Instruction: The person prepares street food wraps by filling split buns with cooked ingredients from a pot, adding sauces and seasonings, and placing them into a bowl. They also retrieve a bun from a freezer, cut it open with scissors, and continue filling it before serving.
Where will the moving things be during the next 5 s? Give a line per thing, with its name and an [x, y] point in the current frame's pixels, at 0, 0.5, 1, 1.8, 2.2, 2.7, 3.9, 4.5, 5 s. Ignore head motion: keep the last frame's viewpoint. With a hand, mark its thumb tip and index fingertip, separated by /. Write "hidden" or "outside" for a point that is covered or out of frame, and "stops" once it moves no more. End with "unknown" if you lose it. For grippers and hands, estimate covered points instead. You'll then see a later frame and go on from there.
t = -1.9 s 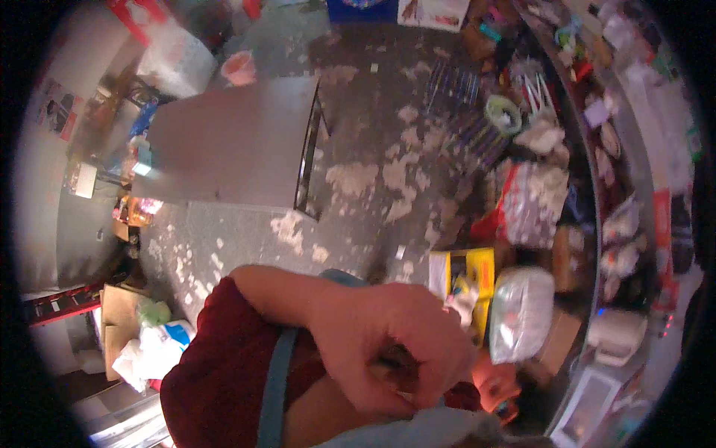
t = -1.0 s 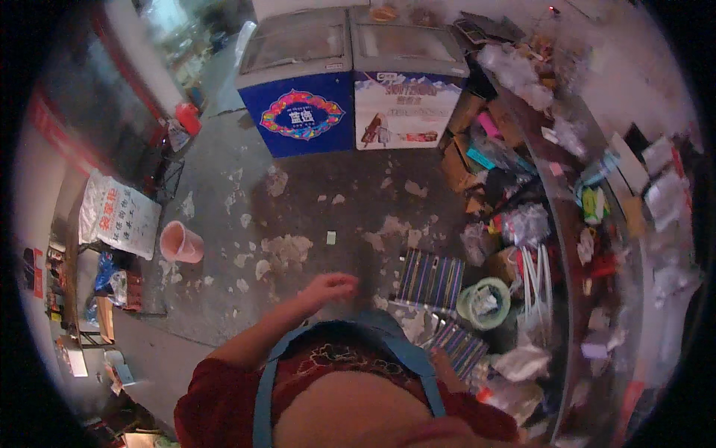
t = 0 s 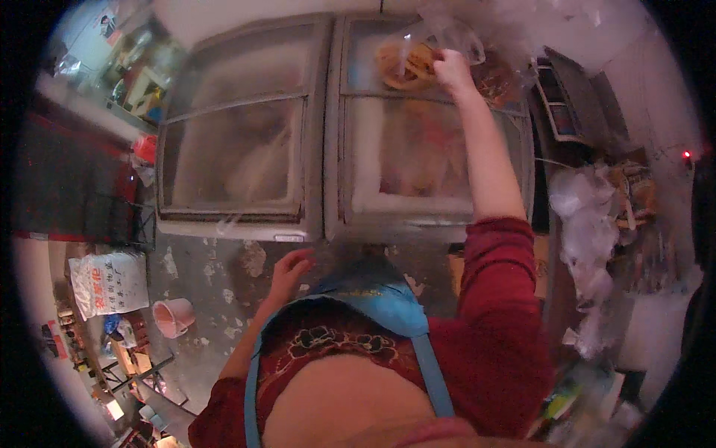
round sesame flatbread: [418, 63] [424, 69] [459, 99] [506, 298] [477, 153] [478, 65] [458, 77] [435, 69] [439, 64]
round browned flatbread: hidden hidden [428, 81] [428, 81] [419, 77] [434, 109] [435, 92] [414, 81] [427, 72]
clear plastic bag of flatbreads: [405, 60] [405, 60] [405, 60] [405, 60] [405, 60] [405, 60] [398, 69] [419, 94] [413, 104]
left hand: [306, 261]/[311, 251] [374, 167]/[380, 161] [416, 156]/[433, 159] [478, 184]/[478, 178] [409, 82]/[398, 65] [404, 112]/[415, 101] [402, 80]/[405, 77] [408, 86]/[393, 72] [391, 78]/[391, 80]
right hand: [431, 63]/[433, 52] [422, 69]/[427, 60] [470, 131]/[477, 129] [503, 302]/[510, 291] [479, 170]/[481, 160] [484, 88]/[495, 73] [448, 92]/[456, 82] [452, 74]/[463, 73] [430, 79]/[435, 70]

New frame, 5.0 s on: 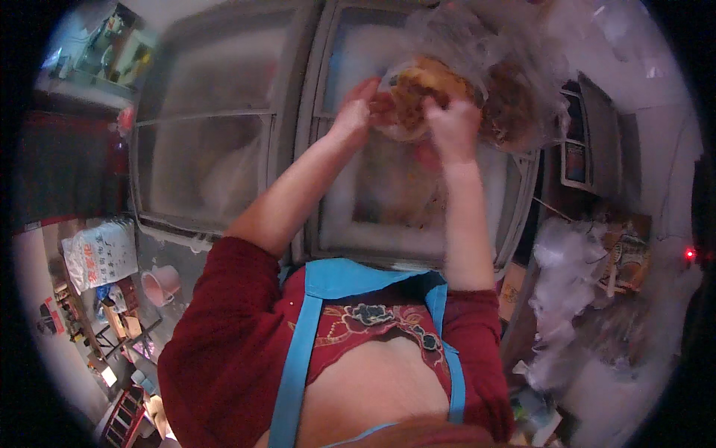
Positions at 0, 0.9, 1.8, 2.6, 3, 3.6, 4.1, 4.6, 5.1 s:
round browned flatbread: [417, 94] [413, 176] [436, 94] [436, 94] [436, 94] [436, 94] hidden hidden hidden
round sesame flatbread: [382, 74] [382, 74] [394, 118] [408, 108] [409, 102] [417, 125] [412, 236] [434, 366] [460, 363]
clear plastic bag of flatbreads: [401, 114] [406, 104] [386, 108] [393, 104] [393, 98] [371, 11] stops
left hand: [375, 83]/[379, 79] [395, 158]/[398, 154] [373, 140]/[354, 138] [369, 116]/[361, 113] [367, 119]/[360, 116] [336, 102]/[332, 93] [394, 219]/[403, 209] [428, 343]/[440, 337] [462, 365]/[464, 350]
right hand: [424, 94]/[434, 80] [432, 163]/[433, 150] [384, 123]/[398, 107] [409, 127]/[419, 109] [411, 123]/[420, 108] [461, 134]/[455, 125] [419, 262]/[428, 243] [427, 376]/[435, 368] [516, 446]/outside

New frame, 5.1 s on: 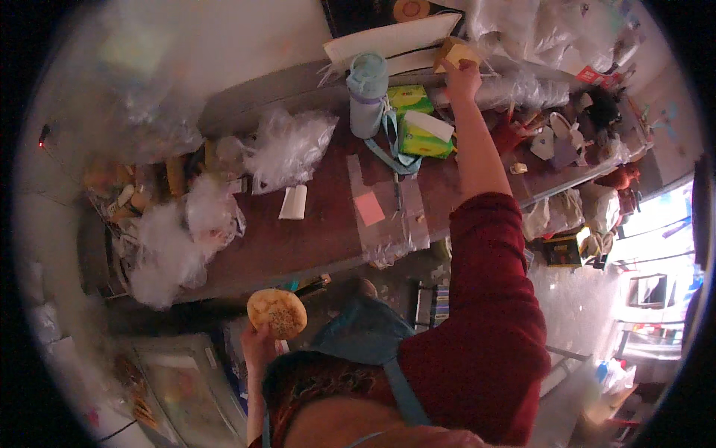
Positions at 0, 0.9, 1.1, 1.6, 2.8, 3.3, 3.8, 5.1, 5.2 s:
round sesame flatbread: [276, 314] [305, 271] [326, 263] [350, 318] [538, 405] [562, 382] [600, 358] [651, 313] [649, 310]
yellow paper sleeve: [456, 54] [463, 52] [460, 59] [448, 268] [595, 430] [620, 398] [643, 367] [665, 320] [665, 316]
left hand: [266, 322]/[265, 311] [292, 285]/[290, 273] [307, 269]/[310, 256] [317, 319]/[339, 291] [546, 397]/[545, 386] [568, 373]/[566, 364] [602, 353]/[602, 349] [652, 312]/[652, 310] [650, 310]/[649, 308]
right hand: [442, 62]/[457, 63] [433, 63]/[438, 61] [442, 90]/[444, 87] [475, 216]/[472, 199] [538, 401]/[550, 396] [575, 379]/[583, 375] [598, 359]/[597, 358] [635, 319]/[636, 317] [636, 318]/[637, 315]

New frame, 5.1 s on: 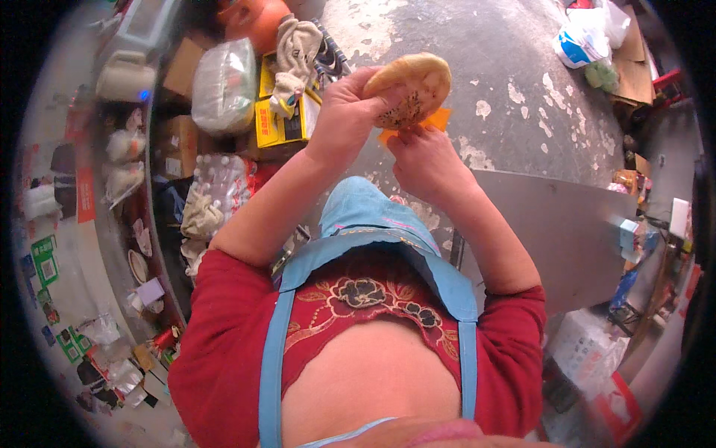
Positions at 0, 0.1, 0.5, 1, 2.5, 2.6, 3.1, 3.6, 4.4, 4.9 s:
round sesame flatbread: [408, 91] [414, 69] [412, 28] outside hidden hidden hidden hidden hidden hidden
yellow paper sleeve: [420, 124] [426, 103] [402, 58] outside hidden hidden hidden hidden hidden hidden
left hand: [402, 92]/[404, 77] [409, 71]/[410, 62] [415, 13]/[420, 22] outside unknown
right hand: [401, 162]/[399, 149] [409, 138]/[406, 128] [418, 63]/[416, 55] outside unknown

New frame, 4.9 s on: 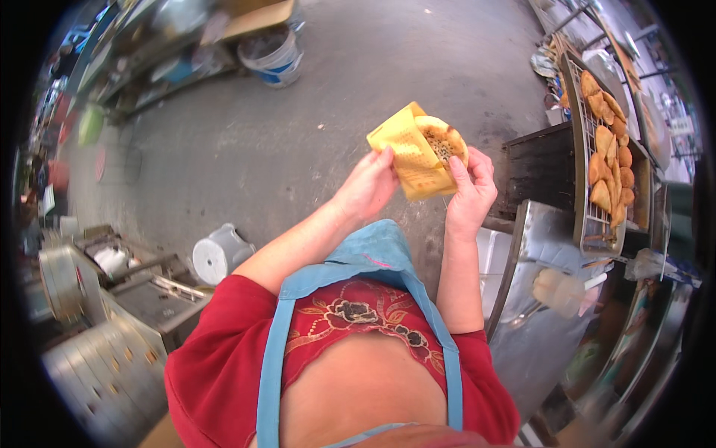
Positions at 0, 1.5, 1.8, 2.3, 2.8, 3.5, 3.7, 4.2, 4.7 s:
round sesame flatbread: [432, 146] outside outside outside outside outside stops
yellow paper sleeve: [412, 155] outside outside outside outside outside stops
left hand: [391, 145]/[408, 136] outside outside outside outside outside stops
right hand: [451, 162]/[457, 157] outside outside outside outside outside stops

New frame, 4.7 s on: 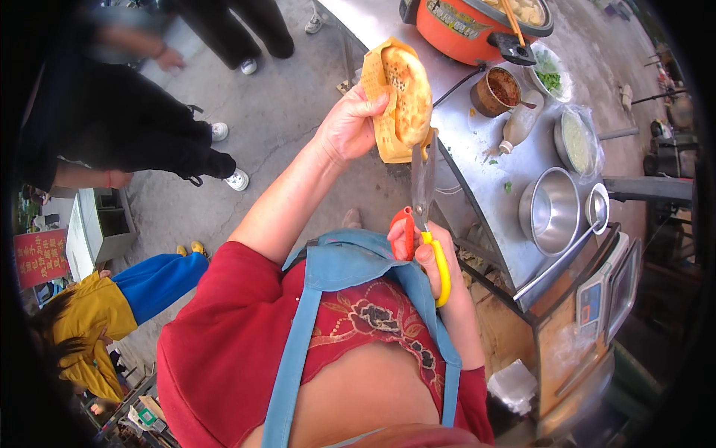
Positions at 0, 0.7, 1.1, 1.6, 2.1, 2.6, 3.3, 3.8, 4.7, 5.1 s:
round sesame flatbread: [407, 95] [397, 99] [402, 101] [429, 130] [428, 128] [424, 158] [408, 197] [371, 142] [459, 161] [455, 149]
yellow paper sleeve: [390, 106] [379, 113] [369, 102] [392, 125] [396, 120] [402, 131] [403, 159] [361, 142] [450, 162] [446, 153]
scissors with red and yellow handles: [422, 224] [417, 216] [424, 231] [432, 230] [443, 229] [447, 237] [455, 253] [497, 230] [525, 184] [525, 184]
left hand: [384, 94]/[402, 77] [366, 91]/[391, 71] [361, 87]/[379, 58] [394, 115]/[412, 83] [377, 74]/[405, 72] [392, 94]/[412, 95] [414, 142]/[422, 137] [363, 111]/[378, 116] [424, 121]/[458, 133] [420, 121]/[451, 128]
right hand: [425, 251]/[398, 239] [424, 249]/[394, 232] [441, 263]/[400, 254] [444, 258]/[405, 251] [439, 254]/[421, 257] [442, 258]/[422, 273] [441, 265]/[442, 297] [479, 225]/[475, 233] [462, 185]/[479, 169] [474, 175]/[486, 164]

